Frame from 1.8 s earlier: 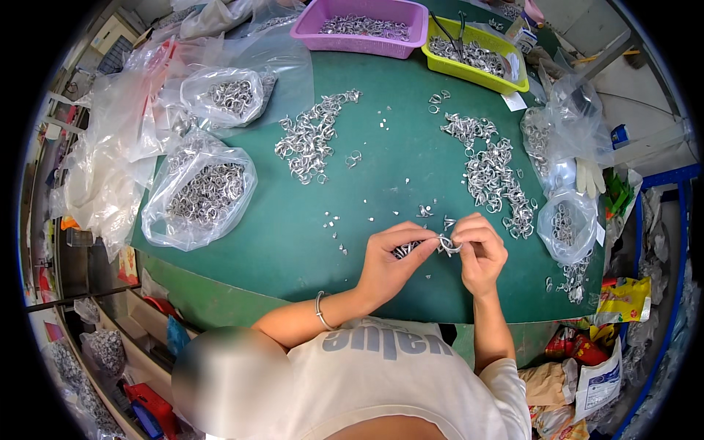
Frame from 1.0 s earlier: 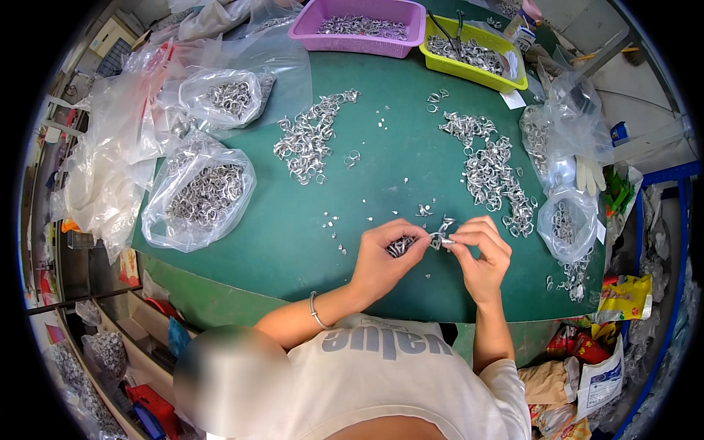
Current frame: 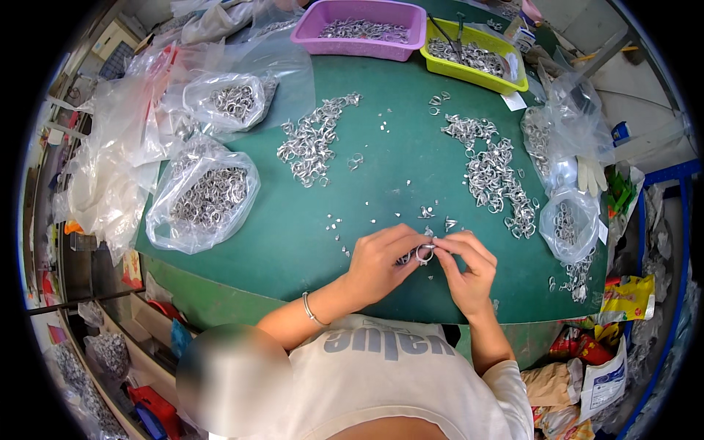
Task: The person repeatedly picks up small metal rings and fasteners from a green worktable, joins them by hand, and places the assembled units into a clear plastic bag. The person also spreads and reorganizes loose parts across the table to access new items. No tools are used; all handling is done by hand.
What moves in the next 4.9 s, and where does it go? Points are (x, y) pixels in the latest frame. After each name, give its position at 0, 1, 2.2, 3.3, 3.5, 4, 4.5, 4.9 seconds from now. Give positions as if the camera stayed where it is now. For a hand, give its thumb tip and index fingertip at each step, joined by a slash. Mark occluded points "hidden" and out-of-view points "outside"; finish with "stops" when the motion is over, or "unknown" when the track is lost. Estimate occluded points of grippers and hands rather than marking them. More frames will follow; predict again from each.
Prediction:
handful of silver metal rings: (404, 258) (393, 241) (394, 239) (329, 236) (328, 226) (320, 225) (230, 202) hidden
silver metal ring: (425, 253) (434, 245) (432, 235) hidden hidden hidden hidden hidden
left hand: (420, 250)/(426, 238) (422, 242)/(426, 235) (411, 235)/(413, 226) (332, 215)/(337, 206) (322, 208)/(335, 200) (311, 205)/(325, 199) (244, 184)/(245, 177) (231, 193)/(221, 183)
right hand: (431, 254)/(441, 244) (440, 239)/(436, 238) (433, 239)/(430, 241) (355, 177)/(354, 163) (331, 207)/(329, 191) (330, 206)/(334, 197) (351, 212)/(350, 210) (322, 185)/(319, 132)

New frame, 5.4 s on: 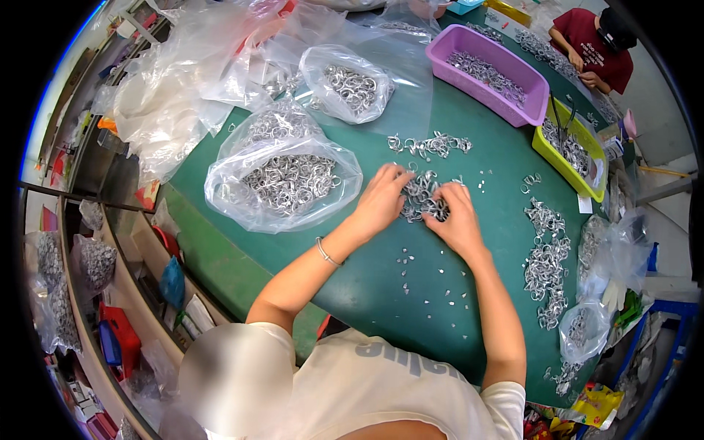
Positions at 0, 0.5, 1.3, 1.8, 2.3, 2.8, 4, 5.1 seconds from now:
pile of silver metal rings: (421, 196) (409, 205) (409, 207) (401, 208) (390, 205) (393, 203) (390, 240) (411, 228)
left hand: (400, 198)/(411, 175) (393, 199)/(399, 179) (389, 212)/(404, 189) (401, 214)/(400, 199) (380, 195)/(388, 181) (382, 193)/(393, 180) (390, 239)/(400, 229) (403, 239)/(413, 227)
right hand: (430, 214)/(439, 199) (453, 215)/(460, 191) (452, 229)/(454, 217) (441, 213)/(440, 205) (448, 226)/(450, 223) (584, 331)/(587, 332) (423, 213)/(425, 203) (484, 253)/(477, 248)

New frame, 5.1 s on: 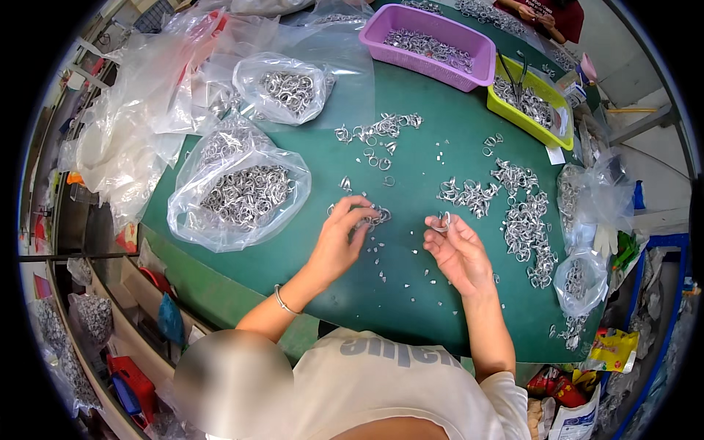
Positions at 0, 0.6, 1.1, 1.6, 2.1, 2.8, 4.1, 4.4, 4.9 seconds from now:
small cluster of silver metal rings: (381, 129) (381, 129) (381, 129) (389, 127) (388, 165) (441, 191) hidden hidden hidden
small bunch of tangled silver rings: hidden hidden hidden hidden hidden (376, 141) (390, 140) (418, 146) (429, 154)
left hand: (368, 228)/(375, 215) (417, 264)/(425, 233) (435, 154)/(434, 141) (369, 148)/(366, 123) (349, 165)/(358, 151) (362, 197)/(378, 175) (370, 149)/(369, 140) (363, 147)/(373, 134) (378, 148)/(381, 142)
right hand: (452, 226)/(444, 222) (428, 257)/(427, 252) (435, 252)/(434, 241) (427, 217)/(430, 196) (401, 171)/(402, 151) (450, 173)/(454, 161) (394, 139)/(397, 136) (421, 145)/(422, 145) (429, 156)/(424, 156)

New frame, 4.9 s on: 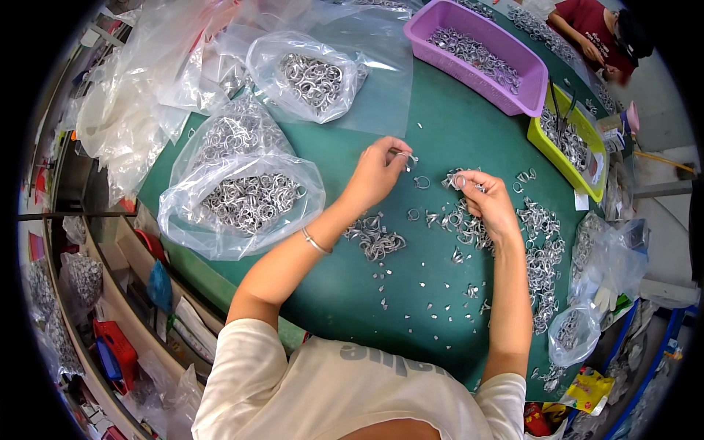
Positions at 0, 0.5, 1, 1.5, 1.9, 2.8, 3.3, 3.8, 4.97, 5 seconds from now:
handful of silver metal rings: (394, 158) (413, 205) (380, 206) (384, 239) (391, 241) (406, 245) (403, 278) (392, 285) (400, 287) (400, 288)
small bunch of tangled silver rings: (458, 180) (446, 207) (436, 200) (426, 183) (479, 215) (470, 233) (462, 257) (422, 248) (440, 288) (441, 289)
left hand: (403, 162)/(408, 156) (433, 213)/(436, 194) (388, 186)/(401, 187) (392, 237)/(401, 225) (411, 213)/(413, 204) (427, 235)/(427, 238) (419, 260)/(413, 272) (412, 281)/(418, 274) (426, 295)/(431, 282) (427, 294)/(431, 283)
right hand: (458, 182)/(452, 181) (450, 205)/(448, 205) (440, 195)/(446, 186) (433, 188)/(432, 184) (489, 202)/(486, 208) (473, 234)/(467, 229) (465, 261)/(461, 255) (423, 256)/(430, 248) (447, 287)/(449, 275) (446, 288)/(449, 274)

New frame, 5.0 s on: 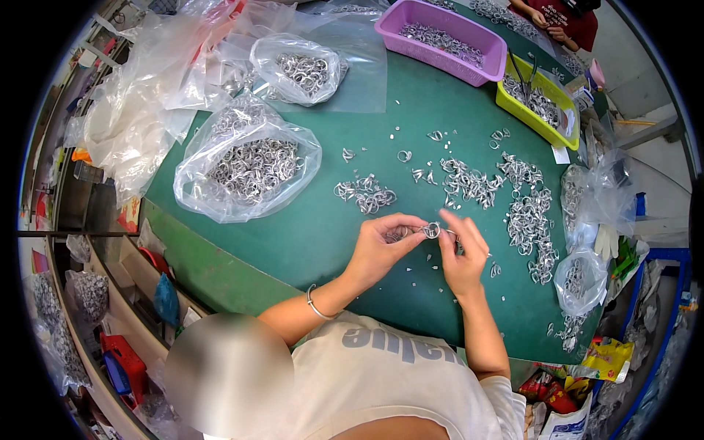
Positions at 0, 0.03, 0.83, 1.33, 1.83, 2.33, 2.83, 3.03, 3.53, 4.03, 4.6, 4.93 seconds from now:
handful of silver metal rings: (397, 233) (397, 233) (401, 237) (398, 243) (394, 234) (396, 233) (399, 242) (396, 242) (397, 245) (392, 243) (405, 267) (403, 245)
small bunch of tangled silver rings: (435, 230) (435, 231) (436, 239) (440, 240) (434, 240) (428, 238) (433, 240) (433, 241) (436, 240) (433, 246) (441, 247) (442, 242)
left hand: (422, 237)/(425, 226) (423, 236)/(425, 226) (419, 245)/(423, 240) (422, 249)/(423, 242) (421, 234)/(422, 229) (421, 231)/(422, 226) (425, 239)/(435, 232) (421, 239)/(434, 229) (426, 249)/(436, 230) (420, 242)/(428, 227) (426, 242)/(438, 236) (428, 245)/(439, 240)
right hand: (441, 229)/(440, 215) (440, 230)/(441, 215) (443, 238)/(447, 239) (444, 238)/(448, 242) (442, 235)/(440, 245) (432, 247)/(431, 239) (438, 237)/(437, 236) (438, 238)/(436, 239) (443, 236)/(438, 232) (439, 244)/(439, 235) (447, 241)/(448, 234) (449, 238)/(447, 235)

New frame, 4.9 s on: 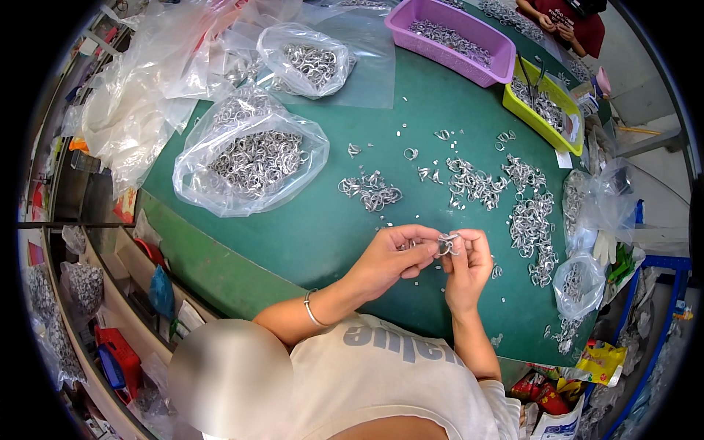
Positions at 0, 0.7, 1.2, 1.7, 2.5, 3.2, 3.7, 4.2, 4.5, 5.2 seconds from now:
handful of silver metal rings: (409, 244) (400, 247) (402, 242) (402, 238) (399, 242) (404, 257) (407, 243) (405, 258) (409, 270) (408, 251)
small bunch of tangled silver rings: (448, 243) (443, 242) (447, 239) (444, 242) (445, 240) (446, 244) (449, 251) (443, 255) (447, 264) (448, 250)
left hand: (434, 246)/(445, 240) (429, 244)/(430, 240) (430, 240)/(433, 234) (428, 236)/(434, 237) (427, 241)/(432, 237) (426, 234)/(442, 233) (436, 243)/(437, 249) (432, 250)/(434, 252) (438, 260)/(439, 260) (437, 250)/(434, 248)
right hand: (455, 239)/(453, 235) (454, 240)/(458, 240) (458, 238)/(463, 240) (454, 241)/(458, 244) (450, 247)/(457, 246) (456, 243)/(458, 248) (459, 245)/(452, 252) (450, 253)/(450, 256) (443, 262)/(452, 261) (454, 243)/(451, 247)

